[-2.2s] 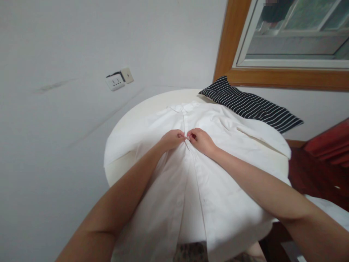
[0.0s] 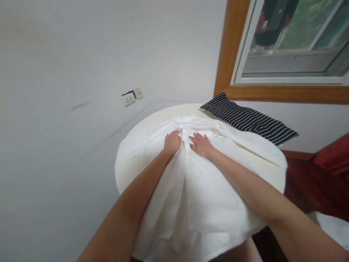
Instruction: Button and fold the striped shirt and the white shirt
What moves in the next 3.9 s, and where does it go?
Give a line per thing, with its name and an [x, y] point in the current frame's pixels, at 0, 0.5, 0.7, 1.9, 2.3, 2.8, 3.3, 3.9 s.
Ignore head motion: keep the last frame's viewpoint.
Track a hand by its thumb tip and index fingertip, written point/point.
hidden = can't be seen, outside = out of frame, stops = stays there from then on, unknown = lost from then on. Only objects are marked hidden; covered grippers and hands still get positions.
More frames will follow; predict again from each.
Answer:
left hand: [179, 137]/[181, 132] [178, 144]/[181, 140] [180, 146]/[183, 143] [188, 148]/[186, 149] [187, 148]/[185, 149] [190, 145]/[188, 150] [190, 146]/[189, 150] [190, 148]/[190, 149]
right hand: [190, 144]/[190, 137] [193, 141]/[190, 135] [195, 137]/[192, 135] [193, 149]/[193, 150] [195, 147]/[194, 147] [193, 146]/[192, 145] stops

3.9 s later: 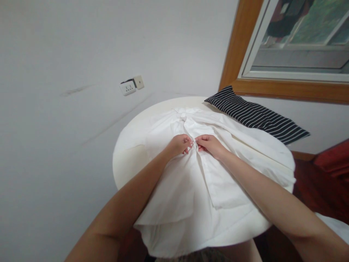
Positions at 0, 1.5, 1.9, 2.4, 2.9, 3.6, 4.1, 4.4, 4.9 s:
left hand: [192, 143]/[192, 144] [190, 144]/[191, 146] [191, 140]/[191, 147] [190, 140]/[189, 145] [192, 139]/[190, 144] [187, 127]/[189, 128] [192, 138]/[189, 137] [191, 150]/[188, 151] [188, 154]/[187, 152]
right hand: [194, 143]/[195, 143] [194, 144]/[194, 145] [195, 144]/[193, 144] [192, 141]/[193, 143] [195, 137]/[197, 144] [194, 153]/[198, 148] [197, 154]/[196, 150] [198, 154]/[196, 149] [199, 155]/[192, 150]

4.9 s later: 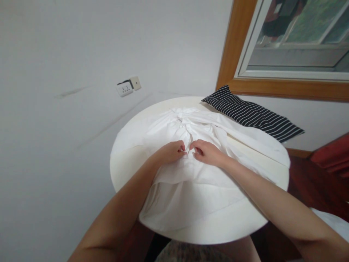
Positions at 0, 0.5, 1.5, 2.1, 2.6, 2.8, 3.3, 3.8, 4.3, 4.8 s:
left hand: [185, 153]/[184, 152] [186, 152]/[182, 154] [190, 151]/[186, 155] [192, 153]/[188, 155] [191, 153]/[188, 155] [191, 154]/[188, 155] [190, 154]/[187, 157] [191, 152]/[185, 159] [193, 149]/[186, 157] [190, 147]/[187, 152]
right hand: [196, 154]/[189, 150] [194, 152]/[196, 145] [193, 149]/[192, 149] [192, 152]/[191, 152] [192, 154]/[192, 153] [192, 153]/[192, 153] [190, 153]/[190, 153] [192, 153]/[190, 153] [192, 154]/[192, 153] [191, 152]/[193, 154]

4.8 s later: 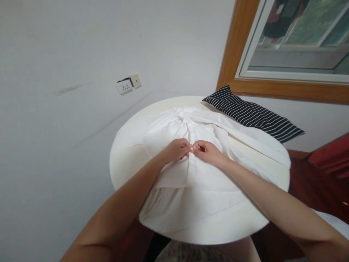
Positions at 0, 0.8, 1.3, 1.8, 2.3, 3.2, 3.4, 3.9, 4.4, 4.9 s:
white button-up shirt: [192, 159] [193, 157] [193, 157] [194, 157] [195, 157] [196, 179] stops
left hand: [191, 147]/[189, 152] [193, 141]/[192, 147] [192, 142]/[191, 148] [195, 142]/[194, 147] [181, 134]/[183, 134] [170, 175]/[174, 166] [179, 165]/[182, 153] [157, 157]/[161, 143] [168, 156]/[169, 142] [168, 156]/[170, 145]
right hand: [192, 152]/[194, 153] [196, 141]/[199, 150] [195, 145]/[199, 151] [197, 140]/[201, 148] [206, 131]/[204, 137] [213, 156]/[213, 154] [200, 146]/[196, 139] [199, 161]/[197, 146] [205, 169]/[204, 153] [198, 140]/[199, 135]

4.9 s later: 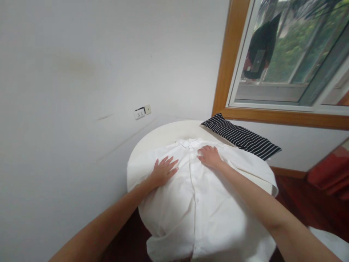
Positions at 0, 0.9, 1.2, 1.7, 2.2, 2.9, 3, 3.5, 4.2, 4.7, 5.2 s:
left hand: [175, 169]/[176, 161] [179, 150]/[179, 144] [180, 148]/[180, 145] [185, 149]/[183, 144] [185, 148]/[183, 144] [180, 150]/[181, 146] [179, 152]/[180, 147] [177, 152]/[179, 148] [177, 153]/[179, 148] [178, 153]/[179, 148] [175, 157]/[177, 152]
right hand: [199, 156]/[200, 152] [199, 155]/[200, 148] [200, 151]/[200, 145] [181, 182]/[174, 171] [185, 193]/[186, 194] [203, 169]/[200, 159] [208, 171]/[202, 161] [211, 167]/[211, 169] [199, 201]/[194, 190] [194, 201]/[192, 201] [199, 168]/[197, 158]

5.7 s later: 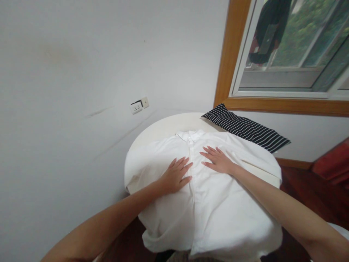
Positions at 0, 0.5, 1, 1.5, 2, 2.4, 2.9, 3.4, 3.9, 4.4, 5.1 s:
left hand: [191, 178]/[194, 165] [185, 190]/[179, 186] [177, 192]/[169, 194] [177, 163]/[178, 153] [162, 158]/[163, 150] [174, 149]/[174, 145] unknown

